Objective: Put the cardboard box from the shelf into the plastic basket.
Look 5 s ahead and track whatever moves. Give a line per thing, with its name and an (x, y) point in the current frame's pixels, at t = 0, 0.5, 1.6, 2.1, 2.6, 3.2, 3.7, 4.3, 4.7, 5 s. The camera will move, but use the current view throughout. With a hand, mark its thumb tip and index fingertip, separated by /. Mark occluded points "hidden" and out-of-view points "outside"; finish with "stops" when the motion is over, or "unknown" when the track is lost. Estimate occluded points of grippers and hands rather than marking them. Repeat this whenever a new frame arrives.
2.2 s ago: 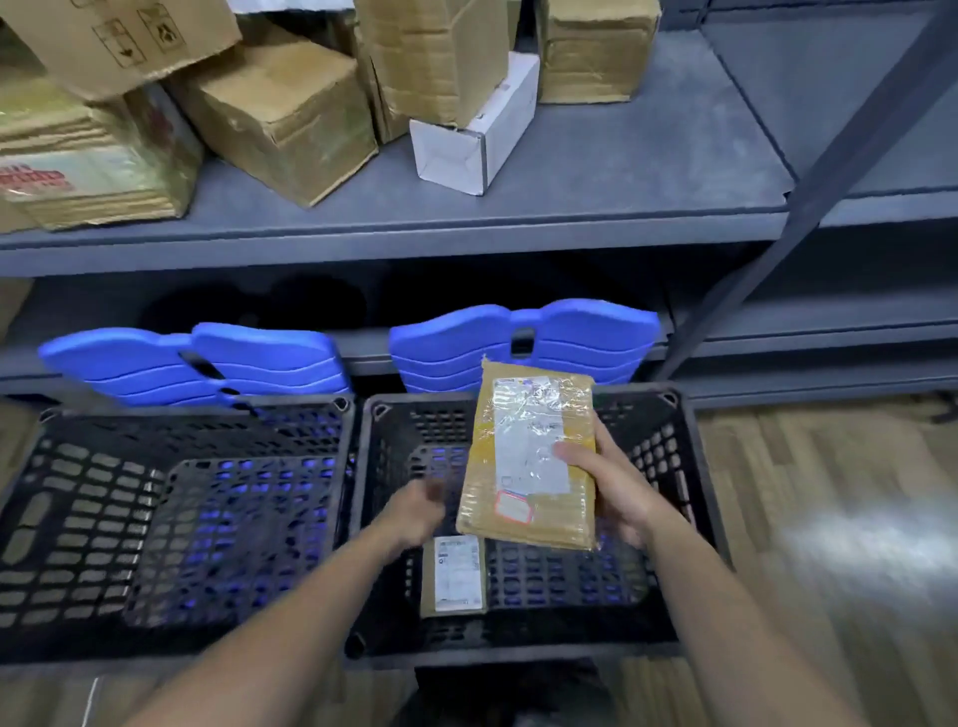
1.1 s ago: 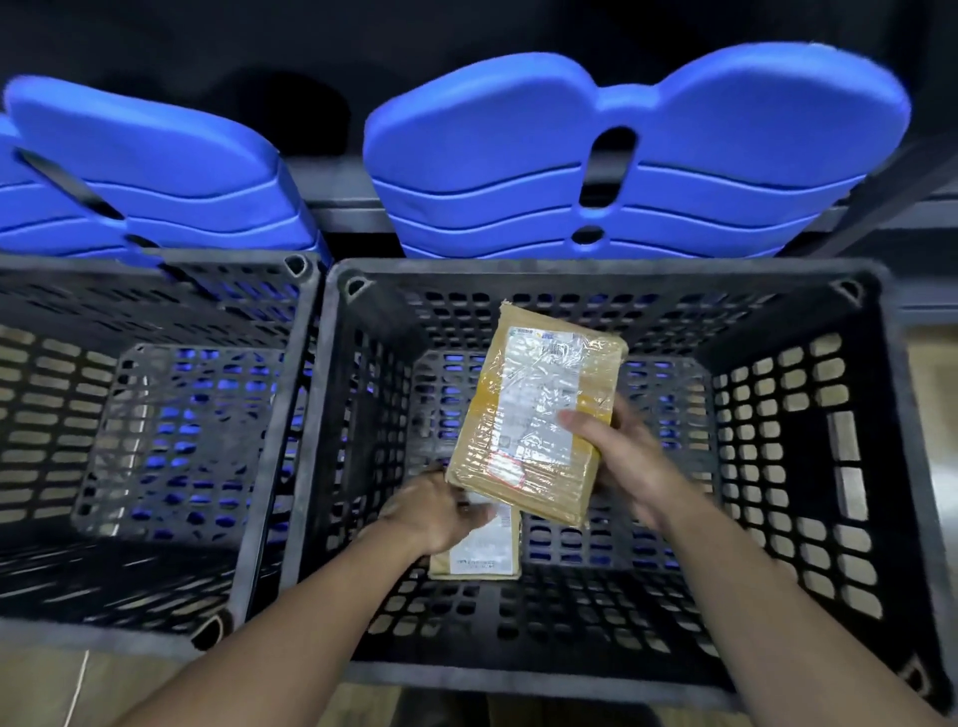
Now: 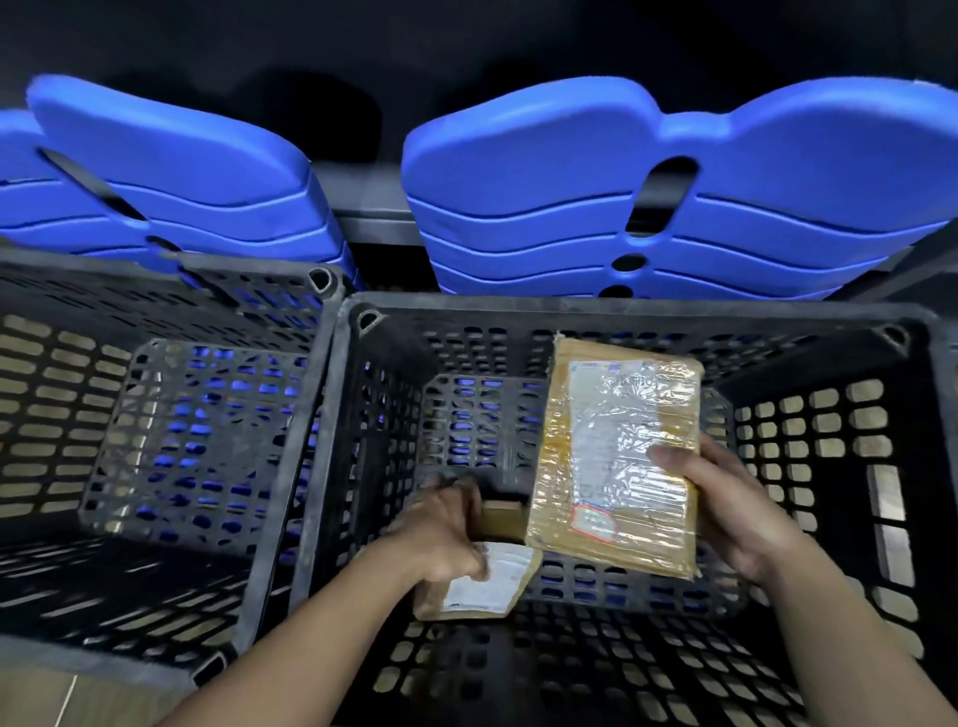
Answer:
flat parcel wrapped in yellow tape: (617, 456) (575, 442) (529, 446) (460, 407) (470, 430) stops
small cardboard box with white label: (479, 570) (460, 578) (644, 487) (509, 454) (563, 540) (452, 575) stops
left hand: (485, 571)/(477, 519) (461, 597)/(478, 519) (491, 442)/(447, 420) (447, 535)/(420, 447) (447, 487)/(432, 424) (443, 450)/(459, 436) (407, 492)/(457, 422) (416, 441)/(486, 375) (424, 429)/(485, 375) (476, 421)/(468, 384)
right hand: (655, 470)/(637, 426) (593, 434)/(594, 406) (667, 487)/(622, 468) (521, 426)/(504, 439) (572, 527)/(567, 492) (461, 553)/(468, 558) (488, 582)/(500, 548) (477, 587)/(432, 572) (468, 590)/(440, 578) (507, 496)/(549, 452)

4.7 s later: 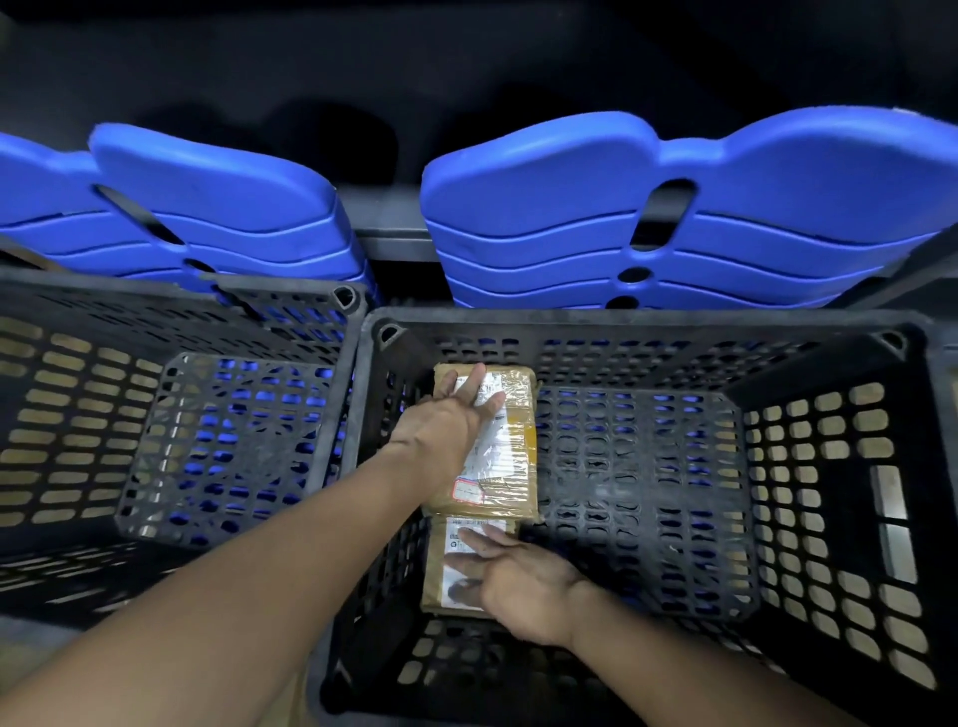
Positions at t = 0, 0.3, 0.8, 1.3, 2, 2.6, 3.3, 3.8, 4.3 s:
left hand: (440, 435)/(499, 382) (492, 427)/(483, 392) (627, 357)/(524, 228) unknown
right hand: (485, 590)/(458, 579) (522, 497)/(562, 456) (858, 375)/(780, 238) unknown

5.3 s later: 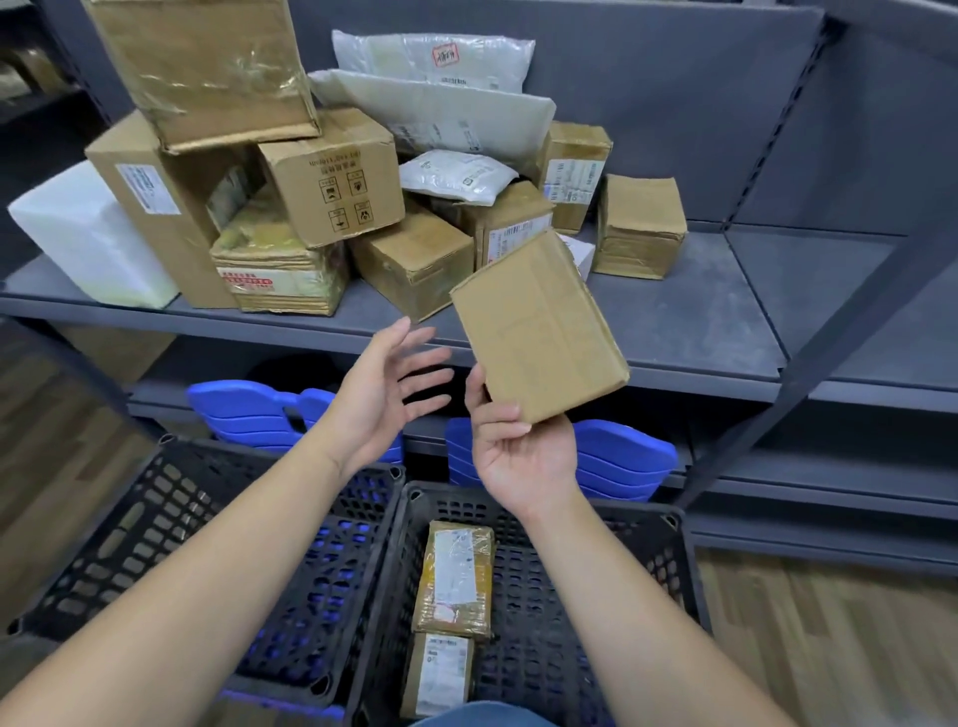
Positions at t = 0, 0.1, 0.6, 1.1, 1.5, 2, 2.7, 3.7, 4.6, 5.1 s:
medium cardboard box with blue-and-white label: (540, 321) (543, 320) (497, 315) (484, 334) (484, 339) (485, 370) (496, 381) (481, 368) (432, 402) (436, 411)
left hand: (407, 323)/(435, 335) (401, 324)/(432, 336) (380, 371)/(417, 391) (408, 333)/(443, 363) (447, 357)/(450, 349) (426, 356)/(428, 307) (411, 332)/(445, 337) (492, 431)/(437, 310) (452, 309)/(457, 295) (429, 381)/(421, 353)

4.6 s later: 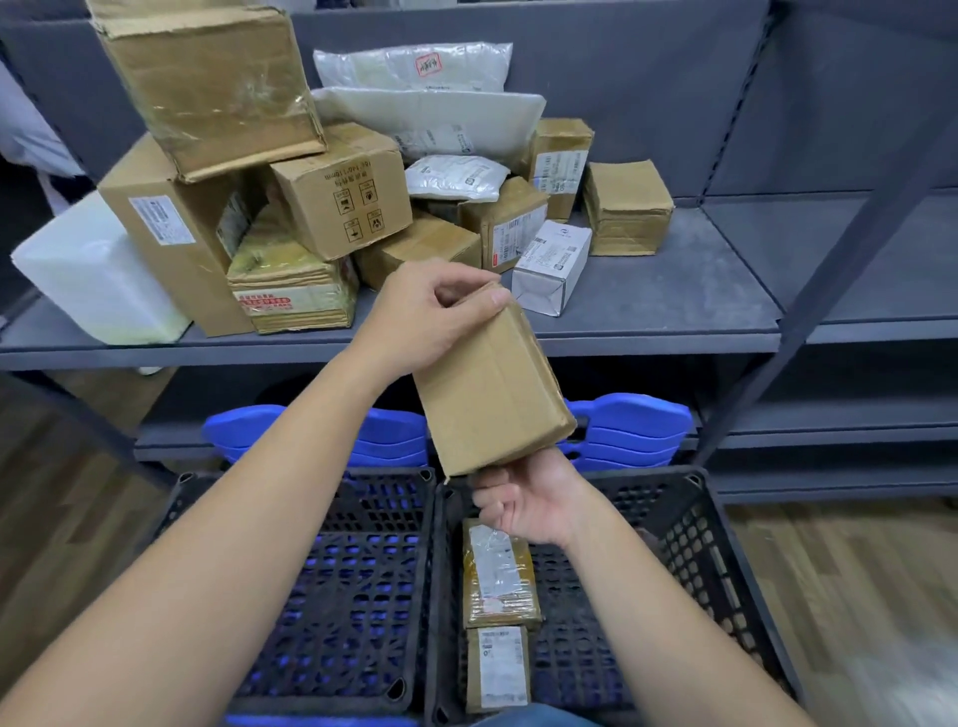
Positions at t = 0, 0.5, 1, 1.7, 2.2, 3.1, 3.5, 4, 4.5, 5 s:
medium cardboard box with blue-and-white label: (491, 384) (483, 397) (530, 449) (522, 628) (505, 642) (522, 632) (516, 660) (508, 658) stops
left hand: (503, 292)/(506, 279) (481, 366)/(459, 345) (497, 418)/(496, 381) (514, 585)/(484, 558) (531, 617)/(479, 596) (491, 623)/(463, 583) (493, 680)/(474, 603) (467, 673)/(482, 607) (499, 610)/(481, 577) (494, 618)/(486, 578)
right hand: (490, 447)/(485, 462) (541, 433)/(527, 442) (538, 526)/(540, 482) (521, 639)/(529, 578) (509, 647)/(525, 628) (534, 610)/(542, 595) (520, 637)/(550, 602) (505, 624)/(537, 615) (519, 607)/(533, 575) (487, 595)/(523, 564)

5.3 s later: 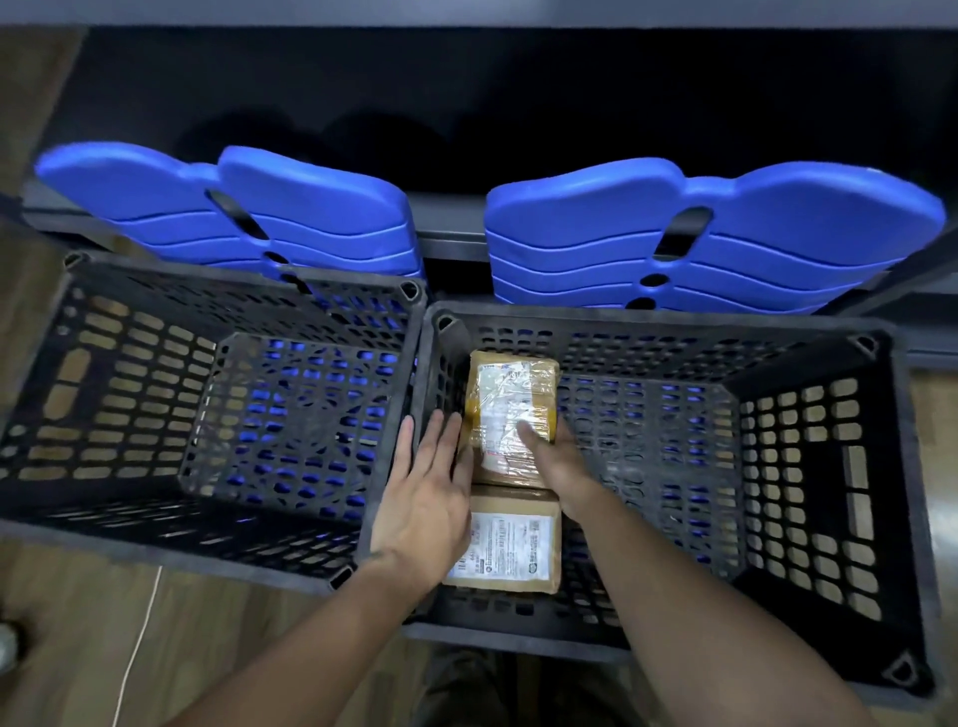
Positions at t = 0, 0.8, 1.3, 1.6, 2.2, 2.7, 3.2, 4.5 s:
left hand: (466, 490)/(464, 423) (493, 441)/(486, 397) (586, 429)/(525, 338) (545, 354)/(466, 267) unknown
right hand: (517, 418)/(547, 408) (531, 411)/(562, 375) (615, 418)/(640, 354) (631, 344)/(657, 274) unknown

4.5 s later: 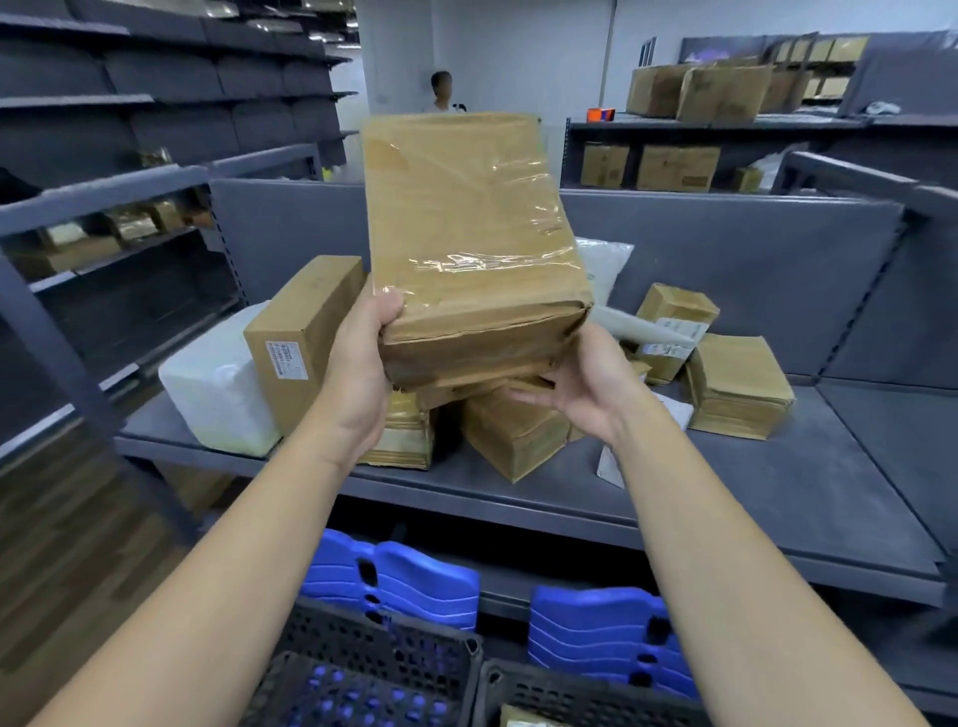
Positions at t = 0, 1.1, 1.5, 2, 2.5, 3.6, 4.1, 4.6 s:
large taped cardboard box marked 69: (472, 250) (622, 481) (643, 529) (614, 595) (644, 578) (697, 653) (709, 618) (721, 581)
left hand: (402, 296)/(427, 283) (568, 484)/(590, 441) (594, 561)/(601, 479) (567, 554)/(565, 526) (585, 518)/(584, 513) (733, 509)/(715, 484) unknown
right hand: (553, 311)/(525, 308) (740, 423)/(678, 412) (752, 491)/(691, 458) (715, 653)/(678, 549) outside/(706, 632) outside outside outside/(798, 686)

